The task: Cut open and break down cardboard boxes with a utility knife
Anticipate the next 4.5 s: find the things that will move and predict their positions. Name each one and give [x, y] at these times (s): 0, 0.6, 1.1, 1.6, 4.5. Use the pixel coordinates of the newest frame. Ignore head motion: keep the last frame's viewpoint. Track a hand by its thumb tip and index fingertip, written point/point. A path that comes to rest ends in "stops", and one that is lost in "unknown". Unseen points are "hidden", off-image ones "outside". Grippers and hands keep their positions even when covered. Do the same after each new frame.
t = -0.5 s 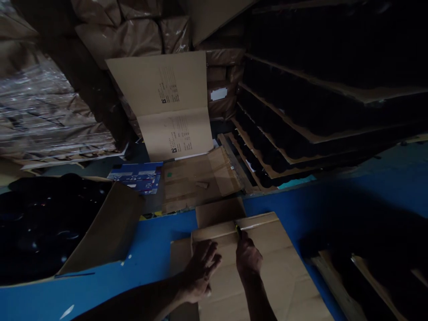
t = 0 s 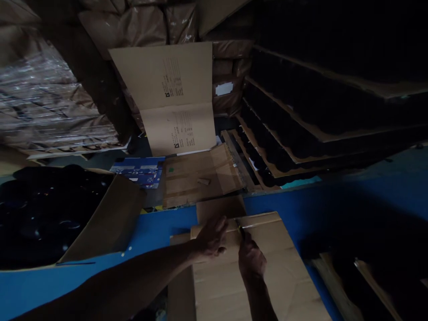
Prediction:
black and yellow utility knife: [242, 233] [241, 230] [242, 235] [245, 242] outside
taped brown cardboard box: [253, 269] [252, 269] [256, 280] [259, 283] outside
left hand: [223, 256]/[227, 226] [222, 250]/[226, 222] [222, 248]/[226, 222] [223, 250]/[226, 222] outside/[280, 301]
right hand: [244, 239]/[245, 236] [245, 236]/[244, 233] [248, 242]/[244, 239] [251, 251]/[247, 249] unknown

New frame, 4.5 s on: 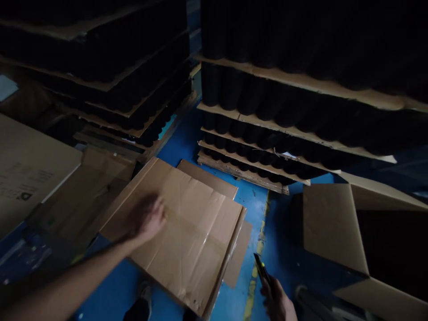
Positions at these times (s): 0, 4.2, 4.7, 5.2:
black and yellow utility knife: [263, 272] outside outside outside
taped brown cardboard box: [179, 232] outside outside [169, 294]
left hand: [166, 216]/[167, 205] [162, 272]/[163, 257] [174, 268]/[176, 252] outside
right hand: [262, 273]/[260, 276] outside outside outside

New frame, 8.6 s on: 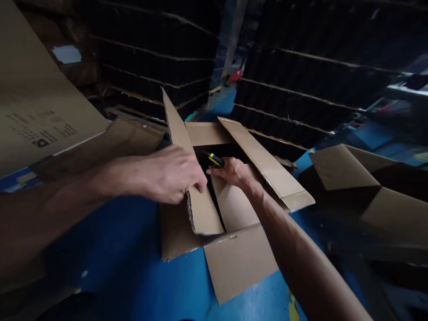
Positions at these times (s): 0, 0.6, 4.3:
black and yellow utility knife: [215, 160] [230, 254] [227, 247]
taped brown cardboard box: [227, 192] [231, 214] [210, 212]
left hand: [181, 188]/[202, 196] [198, 175]/[210, 185] [170, 227]/[188, 208]
right hand: [207, 172]/[218, 170] [225, 261]/[225, 251] [220, 252]/[224, 264]

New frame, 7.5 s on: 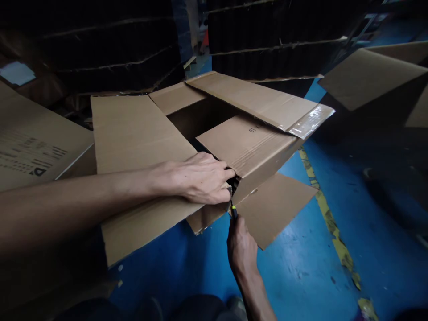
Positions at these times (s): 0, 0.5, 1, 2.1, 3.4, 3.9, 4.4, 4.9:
left hand: [227, 189]/[220, 186] [224, 189]/[219, 186] [224, 187]/[219, 185] [236, 191]/[223, 187] [243, 183]/[229, 187] [243, 182]/[229, 187] [244, 183]/[232, 188] [249, 183]/[231, 190]
right hand: [235, 224]/[235, 226] [232, 224]/[234, 227] [234, 233]/[237, 221] [236, 223]/[234, 225] [233, 227]/[232, 230] stops

